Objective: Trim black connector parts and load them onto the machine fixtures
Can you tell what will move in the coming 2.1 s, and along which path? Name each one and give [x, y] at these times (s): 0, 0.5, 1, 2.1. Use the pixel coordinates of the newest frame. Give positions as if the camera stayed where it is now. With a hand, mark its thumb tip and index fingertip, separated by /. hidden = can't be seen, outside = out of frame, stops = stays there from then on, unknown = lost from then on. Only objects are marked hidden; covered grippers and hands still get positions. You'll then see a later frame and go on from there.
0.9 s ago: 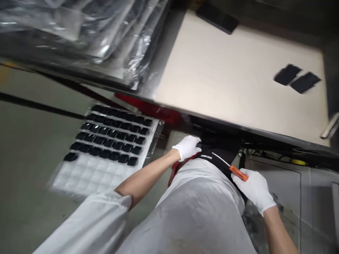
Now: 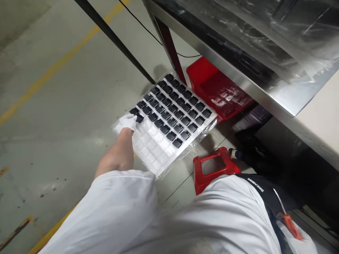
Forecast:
orange-handled screwdriver: [290, 224] [285, 224] [279, 224] outside
left hand: [138, 114]/[137, 116] [143, 119]/[140, 118] [293, 130]/[290, 123] outside

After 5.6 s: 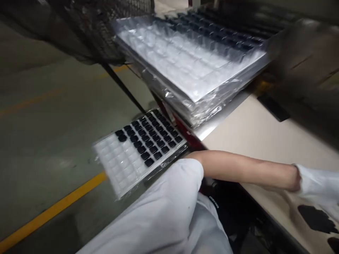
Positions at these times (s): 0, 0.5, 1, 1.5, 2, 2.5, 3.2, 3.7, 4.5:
black connector part: hidden [240, 196] outside outside outside outside outside outside outside

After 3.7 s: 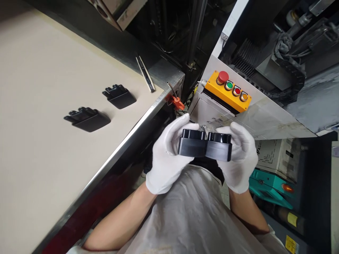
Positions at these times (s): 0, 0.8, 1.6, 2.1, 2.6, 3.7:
black connector part: [192, 143] [185, 141] [180, 162] [186, 166] [184, 168] [49, 96]
black connector part: [219, 147] [204, 141] [220, 170] [207, 176] [201, 184] [87, 69]
left hand: [204, 153]/[187, 117] [194, 142]/[182, 116] [197, 169]/[200, 150] [191, 165]/[204, 157] [187, 166]/[200, 160] [58, 104]/[45, 105]
right hand: [213, 144]/[232, 123] [201, 144]/[207, 128] [203, 168]/[197, 154] [199, 178]/[186, 180] [196, 182]/[189, 183] [104, 76]/[106, 70]

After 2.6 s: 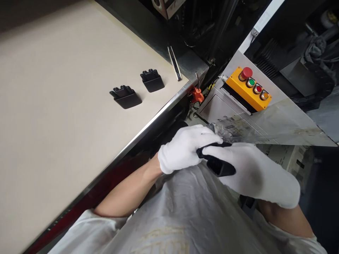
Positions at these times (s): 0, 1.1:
black connector part: [206, 150] [100, 74]
black connector part: [221, 167] [132, 54]
left hand: [208, 149]/[222, 145] [106, 81]/[96, 81]
right hand: [216, 164]/[209, 164] [145, 62]/[145, 57]

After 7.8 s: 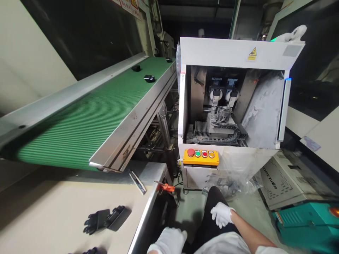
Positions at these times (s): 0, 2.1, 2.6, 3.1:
black connector part: [97, 221] hidden outside [81, 244]
left hand: outside/[183, 240] [101, 210]/[105, 204] outside outside/[68, 253]

